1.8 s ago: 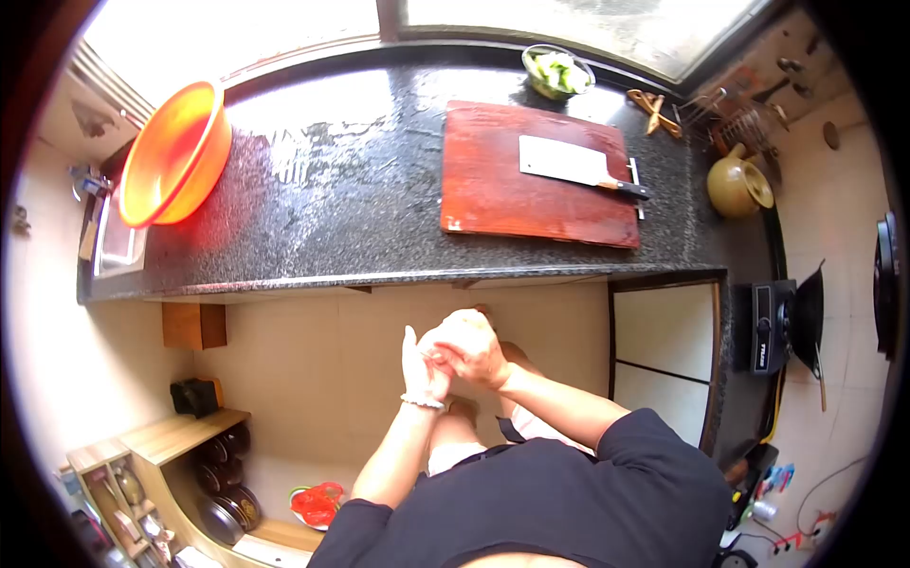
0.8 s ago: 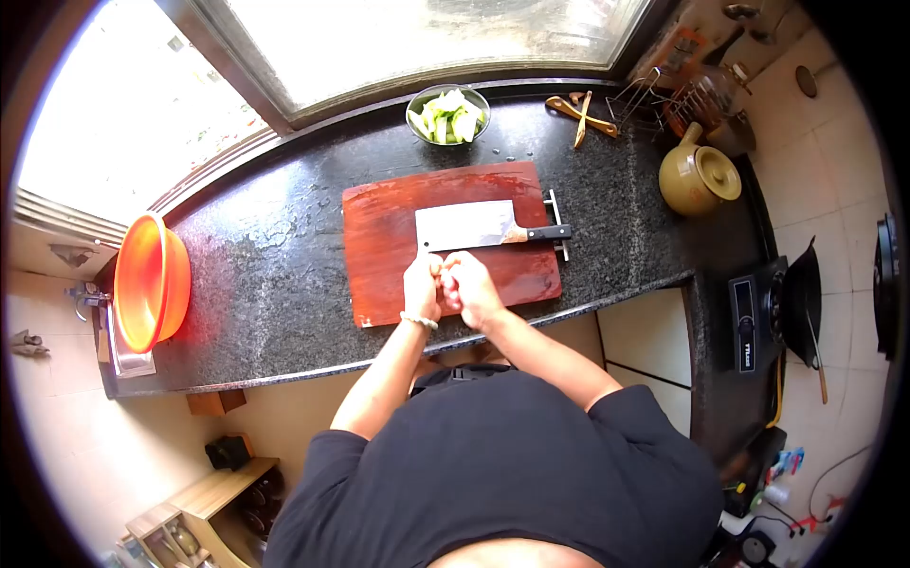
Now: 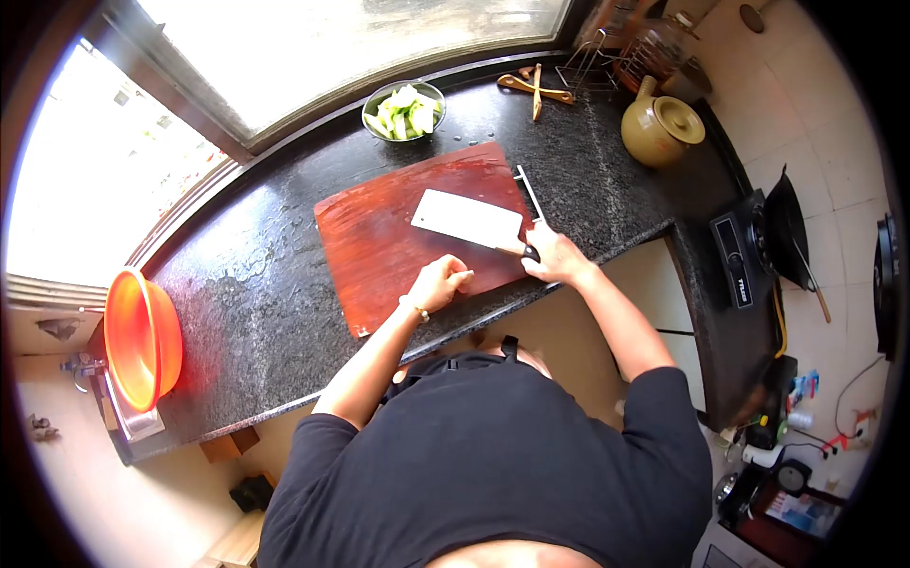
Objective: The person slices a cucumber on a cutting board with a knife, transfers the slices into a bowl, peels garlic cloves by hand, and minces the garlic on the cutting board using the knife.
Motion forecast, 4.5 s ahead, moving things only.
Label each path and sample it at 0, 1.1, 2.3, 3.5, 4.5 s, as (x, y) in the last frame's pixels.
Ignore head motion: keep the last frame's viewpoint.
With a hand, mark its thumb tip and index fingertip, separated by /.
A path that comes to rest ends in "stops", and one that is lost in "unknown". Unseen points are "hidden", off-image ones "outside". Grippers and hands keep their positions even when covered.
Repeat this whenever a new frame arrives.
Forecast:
steel cleaver with black handle: (485, 226) (546, 256) (520, 257) (491, 197) (491, 197)
garlic cloves: hidden (509, 265) hidden (444, 256) (435, 260)
left hand: (470, 272)/(465, 274) (484, 244)/(487, 233) (433, 244)/(434, 224) (444, 260)/(437, 253) (424, 268)/(426, 258)
right hand: (528, 260)/(533, 244) (534, 319)/(538, 324) (533, 308)/(548, 303) (453, 258)/(452, 257) (443, 252)/(441, 259)

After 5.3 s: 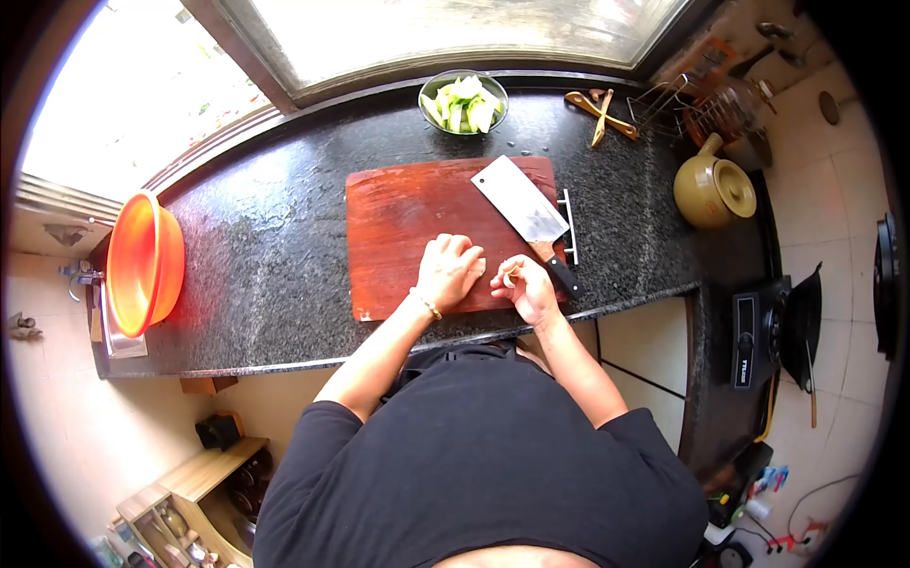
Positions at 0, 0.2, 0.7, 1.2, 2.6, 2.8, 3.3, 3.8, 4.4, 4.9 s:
garlic cloves: (479, 263) (484, 262) (469, 268) (466, 265) (466, 272) (468, 275) (463, 260) (463, 267) (449, 264) (458, 266)
papery garlic skins: (509, 278) hidden hidden hidden (467, 282) (471, 285) hidden hidden (478, 272) hidden
left hand: (476, 266)/(477, 254) (481, 268)/(484, 259) (466, 270)/(470, 261) (457, 266)/(462, 255) (462, 272)/(461, 264) (463, 274)/(464, 267) (463, 269)/(459, 256) (461, 274)/(457, 265) (444, 261)/(447, 253) (455, 271)/(460, 264)
right hand: (514, 264)/(505, 265) (515, 261)/(505, 263) (479, 267)/(476, 269) (474, 265)/(472, 264) (466, 269)/(468, 271) (472, 270)/(471, 273) (467, 260)/(465, 263) (474, 255)/(471, 259) (471, 257)/(465, 259) (468, 260)/(473, 260)

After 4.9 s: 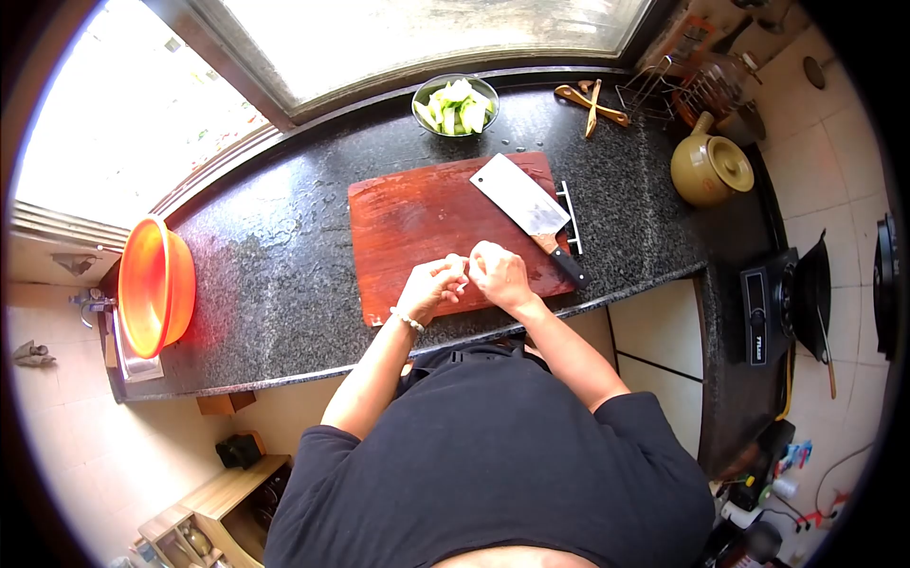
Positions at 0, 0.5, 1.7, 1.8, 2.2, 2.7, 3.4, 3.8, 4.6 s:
steel cleaver with black handle: (530, 212) (530, 212) (531, 208) (529, 207) (518, 216) (503, 216) (466, 217) stops
garlic cloves: (464, 264) (468, 257) (446, 255) stops
papery garlic skins: hidden hidden hidden hidden hidden hidden (245, 474) (228, 469) (213, 464)
left hand: (460, 268)/(465, 262) (463, 252)/(468, 245) (415, 255)/(413, 245) (422, 251)/(417, 245) (412, 252)/(410, 252) (407, 280)/(410, 276) (247, 500)/(247, 497) (270, 543)/(270, 542) (243, 529)/(243, 527)
right hand: (473, 257)/(477, 257) (480, 253)/(478, 251) (541, 252)/(551, 230) (541, 250)/(549, 229) (538, 257)/(543, 240) (513, 246)/(513, 245) (238, 472)/(237, 474) (209, 477)/(211, 480) (202, 456)/(214, 458)

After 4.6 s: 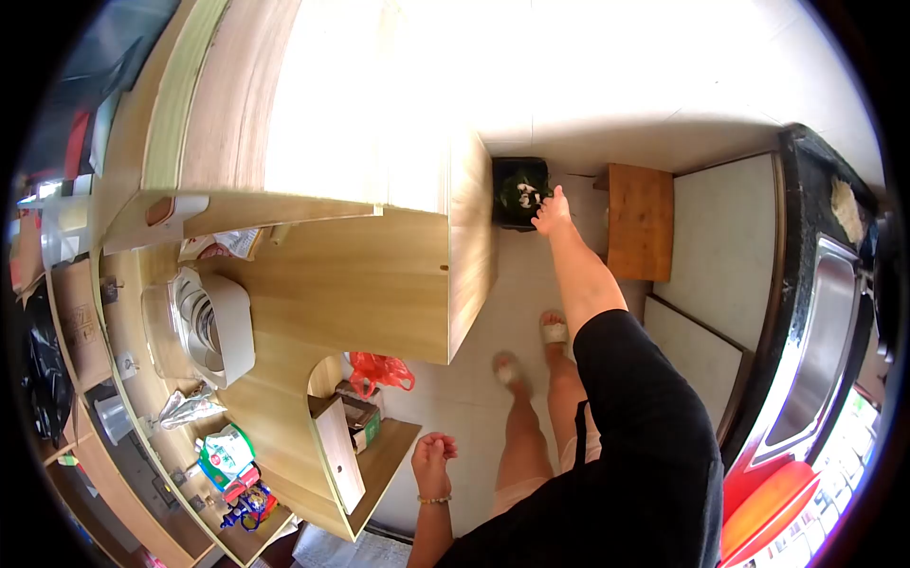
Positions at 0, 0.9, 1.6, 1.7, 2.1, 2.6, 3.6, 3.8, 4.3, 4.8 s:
left hand: (438, 439)/(441, 435) (649, 281)/(638, 311) (866, 327)/(860, 332) (866, 326)/(860, 335) (854, 326)/(856, 325) (859, 304)/(852, 303) (820, 447)/(825, 446) (824, 435)/(825, 430) (836, 351)/(838, 342) (824, 360)/(825, 351)
right hand: (557, 187)/(541, 198) (849, 297)/(843, 288) (868, 301)/(872, 294) (867, 303)/(869, 296) (861, 306)/(860, 320) (862, 306)/(859, 294) (817, 401)/(824, 381) (808, 423)/(812, 407) (806, 436)/(806, 434) (833, 412)/(826, 403)

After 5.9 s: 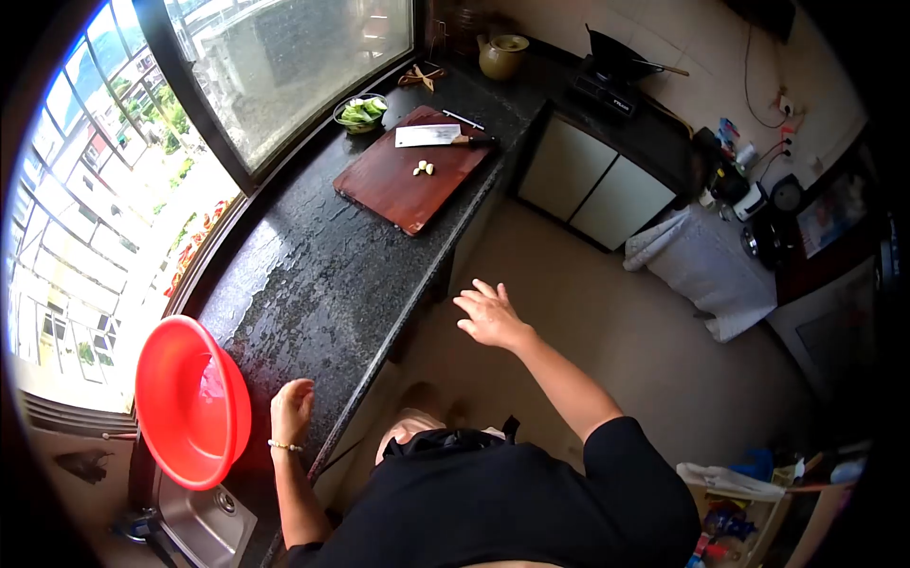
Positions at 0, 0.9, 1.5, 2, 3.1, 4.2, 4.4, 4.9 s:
steel cleaver with black handle: (441, 136) (437, 138) (435, 147) (443, 153) (447, 150) (446, 151) (433, 160) (429, 162)
left hand: (309, 394)/(308, 384) (422, 157)/(418, 151) (423, 167)/(414, 164) (430, 158)/(417, 153) stops
right hand: (461, 326)/(457, 301) (474, 137)/(459, 122) (472, 133)/(458, 127) (478, 138)/(466, 134) (472, 130)/(473, 128) (474, 131)/(473, 129) (463, 139)/(462, 139) (460, 140)/(459, 140)

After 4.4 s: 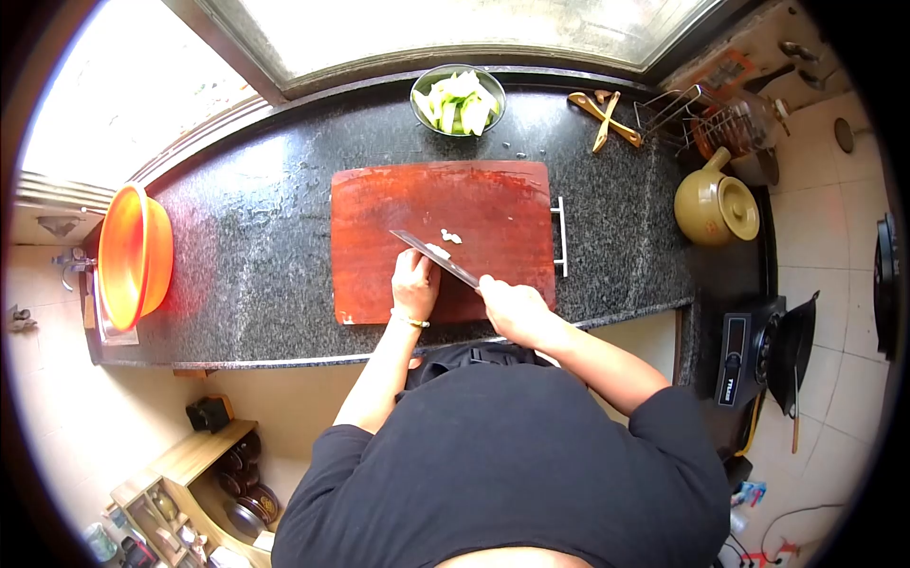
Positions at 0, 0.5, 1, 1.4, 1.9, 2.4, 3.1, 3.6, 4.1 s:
steel cleaver with black handle: (449, 266) (443, 261) (440, 259) (442, 262) (448, 271) (469, 250) (512, 266) (474, 258) (462, 260)
left hand: (435, 262)/(438, 253) (434, 264)/(431, 257) (432, 265)/(430, 259) (431, 265)/(430, 263) (423, 264)/(423, 260) (425, 264)/(422, 254) (430, 260)/(435, 246) (445, 256)/(430, 235) (429, 239)/(430, 229)
right hand: (489, 297)/(491, 293) (484, 294)/(487, 290) (481, 291)/(485, 288) (481, 294)/(485, 292) (487, 304)/(489, 300) (498, 288)/(501, 279) (535, 295)/(530, 288) (497, 296)/(508, 250) (486, 294)/(500, 257)

